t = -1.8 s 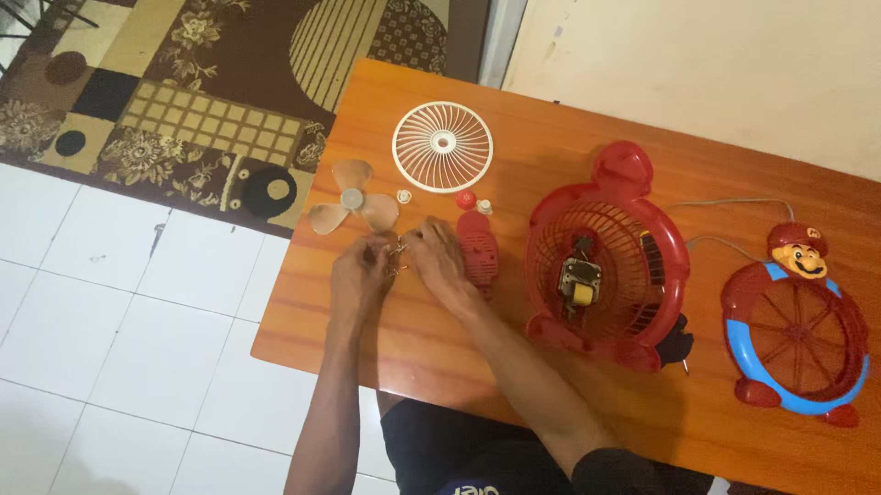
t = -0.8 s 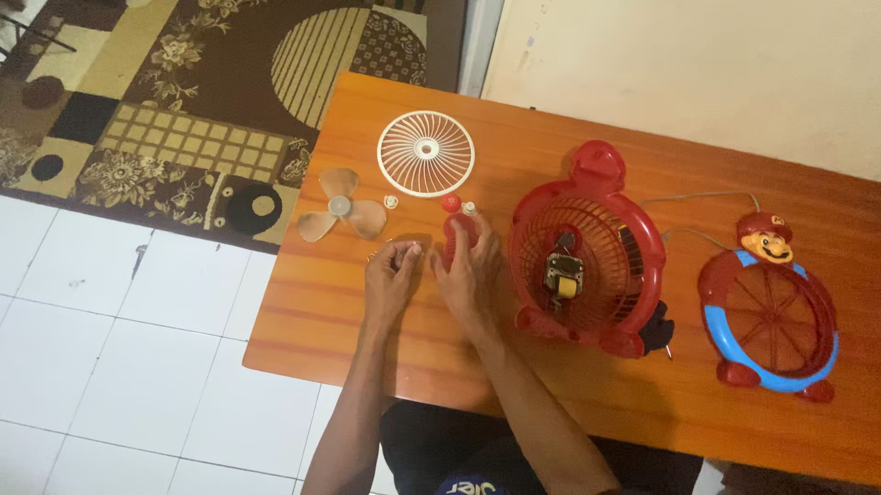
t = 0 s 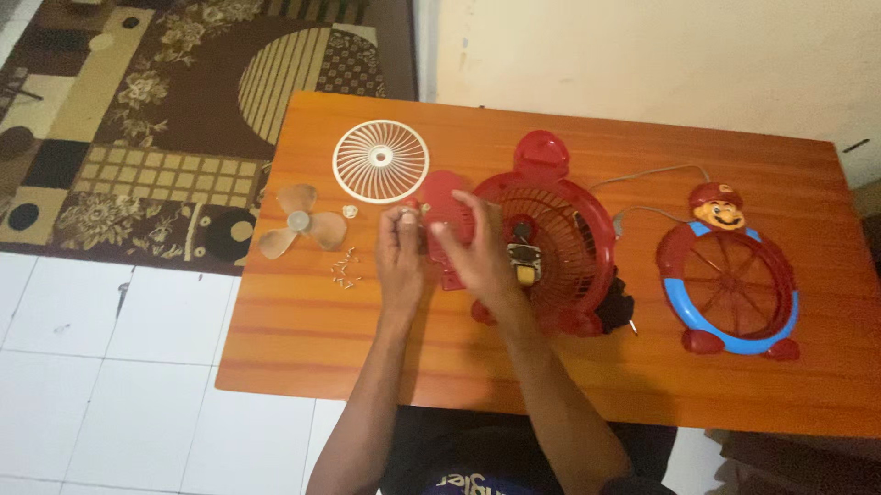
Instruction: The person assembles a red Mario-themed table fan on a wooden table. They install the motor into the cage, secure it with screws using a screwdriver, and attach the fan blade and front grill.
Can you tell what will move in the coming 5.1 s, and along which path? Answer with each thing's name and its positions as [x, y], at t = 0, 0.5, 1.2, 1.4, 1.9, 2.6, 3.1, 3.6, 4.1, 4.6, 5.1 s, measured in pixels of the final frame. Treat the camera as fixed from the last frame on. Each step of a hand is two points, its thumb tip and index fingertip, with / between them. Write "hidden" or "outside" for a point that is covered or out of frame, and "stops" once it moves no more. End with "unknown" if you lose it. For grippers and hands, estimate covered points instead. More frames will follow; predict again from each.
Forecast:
red slotted motor cover: [447, 220] [575, 244] [540, 261] [538, 261] [537, 264] [541, 264] [544, 262] [548, 254] [552, 254] [564, 268] [564, 268]
left hand: [408, 216]/[417, 216] [520, 215]/[521, 221] [517, 226]/[521, 239] [516, 226]/[521, 237] [521, 230]/[523, 231] [517, 257]/[512, 235] [515, 265]/[513, 238] [505, 249]/[507, 236] [512, 260]/[514, 239] [539, 252]/[545, 229] [537, 236]/[540, 220]
right hand: [438, 227]/[457, 194] [586, 229]/[583, 210] [541, 248]/[537, 231] [538, 251]/[536, 233] [535, 261]/[540, 232] [532, 295]/[541, 236] [532, 293]/[539, 234] [527, 291]/[543, 231] [534, 294]/[540, 232] [545, 256]/[539, 246] [558, 258]/[560, 253]

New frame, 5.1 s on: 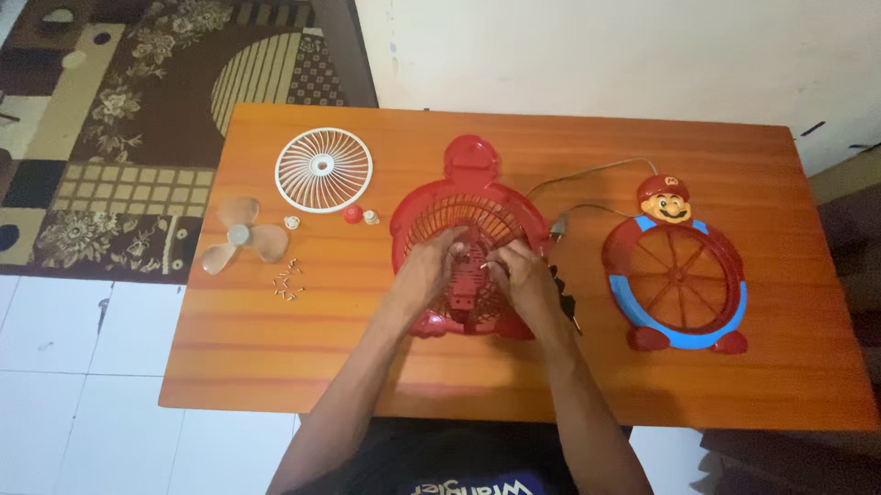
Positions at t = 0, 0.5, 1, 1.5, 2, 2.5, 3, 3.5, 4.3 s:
left hand: [459, 244]/[464, 227] [465, 247]/[468, 238] [452, 257]/[462, 240] [452, 263]/[463, 251] [449, 265]/[463, 243] [454, 257]/[456, 250] [448, 261]/[451, 253] [452, 271]/[461, 262] [432, 262]/[445, 258]
right hand: [490, 264]/[494, 258] [491, 275]/[484, 263] [489, 274]/[482, 267] [484, 272]/[485, 269] [496, 282]/[487, 269] [486, 279]/[486, 268] [485, 279]/[488, 270] [487, 275]/[486, 264] [470, 279]/[463, 271]

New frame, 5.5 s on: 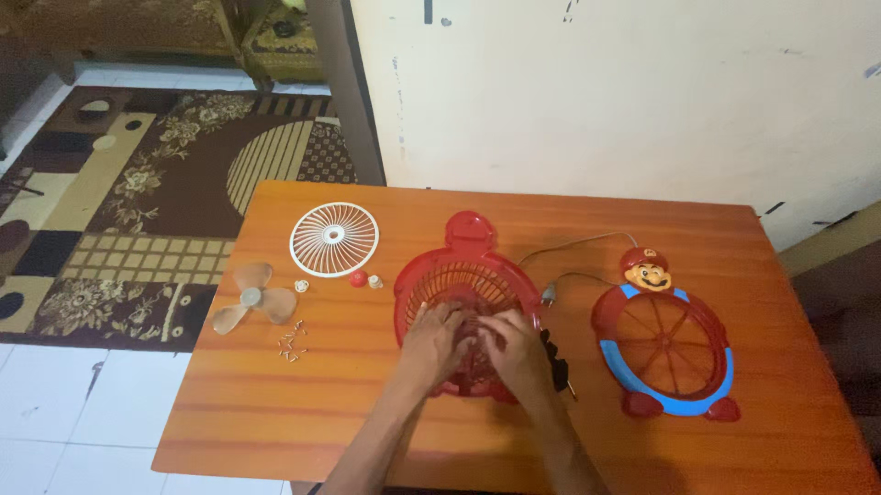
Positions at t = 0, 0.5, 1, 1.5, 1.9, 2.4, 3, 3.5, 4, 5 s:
yellow and black screwdriver: [571, 389] [571, 389] [571, 353] [570, 300] [531, 292] [536, 282] [518, 292] [530, 299] [521, 313] [528, 312]
left hand: [468, 342]/[465, 310] [463, 342]/[464, 323] [460, 339]/[463, 325] [474, 320]/[481, 307] [483, 314]/[492, 303] [480, 315]/[488, 303] [484, 319]/[493, 306] [488, 328]/[495, 307] [485, 329]/[482, 315] [489, 324]/[489, 313]
right hand: [482, 331]/[483, 319] [567, 338]/[572, 331] [538, 317]/[537, 313] [543, 315]/[556, 302] [512, 309]/[521, 297] [517, 303]/[526, 290] [496, 309]/[513, 295] [500, 313]/[514, 302] [493, 319]/[501, 313] [493, 320]/[505, 318]

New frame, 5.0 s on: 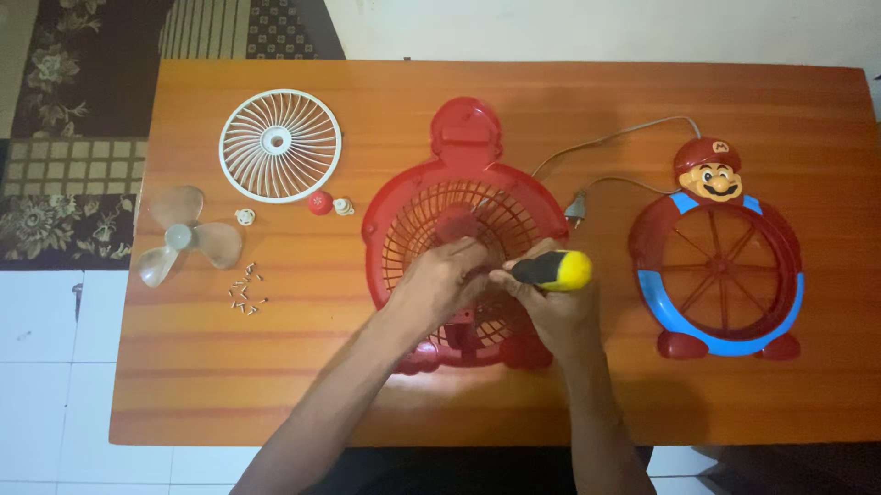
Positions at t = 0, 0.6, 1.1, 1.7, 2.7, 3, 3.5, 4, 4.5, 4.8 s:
yellow and black screwdriver: [545, 271] [550, 267] [541, 262] [527, 261] [542, 256] [528, 275] [531, 263] [546, 258] [610, 265] [544, 257]
left hand: [489, 282]/[489, 265] [486, 286]/[500, 265] [486, 284]/[494, 262] [482, 281]/[494, 261] [485, 275]/[496, 264] [491, 281]/[500, 260] [489, 278]/[491, 265] [492, 274]/[492, 264] [493, 269]/[500, 247] [478, 261]/[488, 249]
right hand: [495, 275]/[512, 270] [506, 283]/[529, 253] [496, 276]/[533, 248] [504, 301]/[530, 244] [517, 287]/[525, 249] [492, 294]/[525, 257] [491, 284]/[524, 249] [505, 275]/[527, 244] [557, 269]/[595, 232] [501, 270]/[530, 234]

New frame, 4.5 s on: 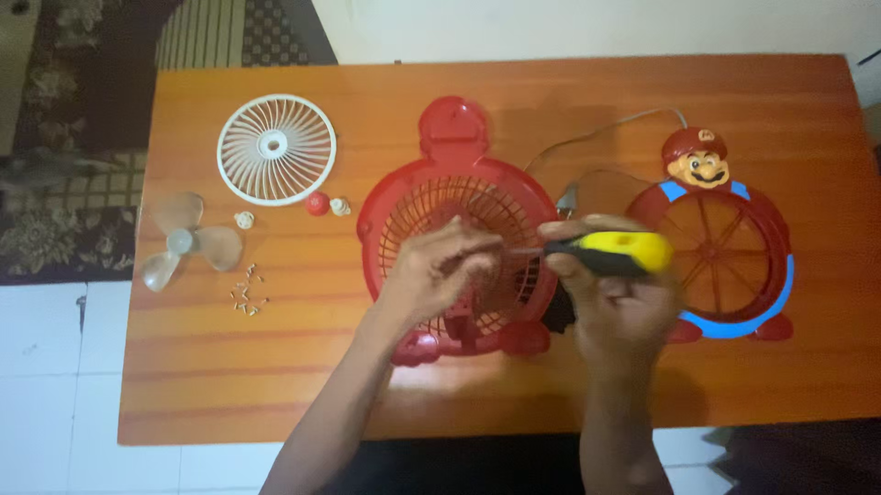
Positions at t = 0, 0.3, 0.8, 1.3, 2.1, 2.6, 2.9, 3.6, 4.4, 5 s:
yellow and black screwdriver: [600, 253] [537, 246] [510, 238] [498, 239] [491, 237] [484, 245] [489, 244] [475, 234] [463, 234] [493, 243]
left hand: [489, 261]/[496, 240] [474, 254]/[484, 241] [465, 261]/[471, 248] [463, 262]/[467, 251] [456, 265]/[460, 250] [462, 268]/[463, 247] [455, 269]/[453, 253] [445, 265]/[447, 249] [448, 264]/[441, 250] [447, 263]/[457, 252]
right hand: [550, 258]/[585, 221] [496, 260]/[523, 225] [473, 254]/[499, 223] [465, 256]/[488, 221] [454, 273]/[480, 204] [457, 274]/[472, 230] [447, 280]/[466, 227] [451, 263]/[470, 227] [441, 274]/[447, 236] [460, 272]/[467, 242]

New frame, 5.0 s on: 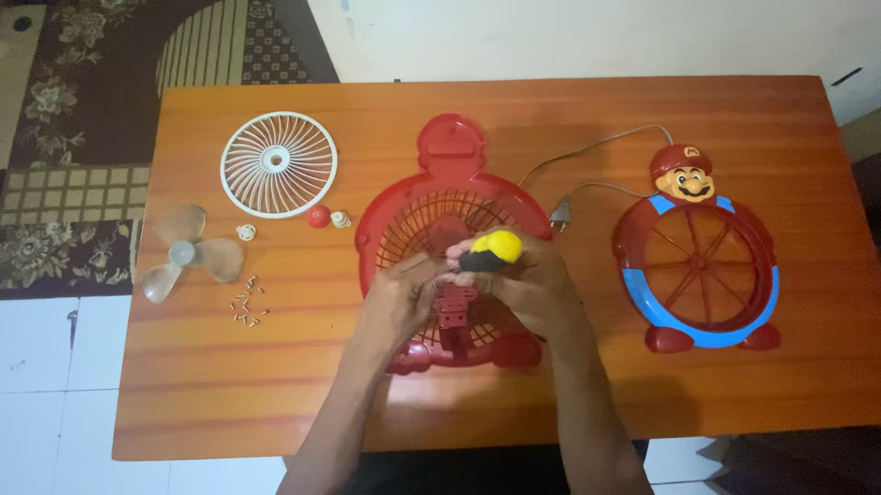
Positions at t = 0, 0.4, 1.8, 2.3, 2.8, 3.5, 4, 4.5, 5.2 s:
yellow and black screwdriver: [489, 253] [484, 258] [476, 240] [450, 271] [469, 274] [476, 260] [456, 282] [466, 258] [475, 270]
left hand: [445, 274]/[454, 263] [450, 279]/[452, 267] [431, 288]/[435, 267] [427, 286]/[436, 273] [436, 283]/[438, 274] [444, 287]/[434, 282] [425, 286]/[421, 295] [443, 287]/[442, 271] [440, 287]/[437, 276]
right hand: [459, 281]/[464, 253] [451, 280]/[447, 243] [444, 268]/[471, 245] [436, 289]/[443, 265] [442, 299]/[456, 254] [436, 279]/[474, 259] [464, 306]/[445, 279] [441, 283]/[463, 263] [452, 291]/[446, 266]

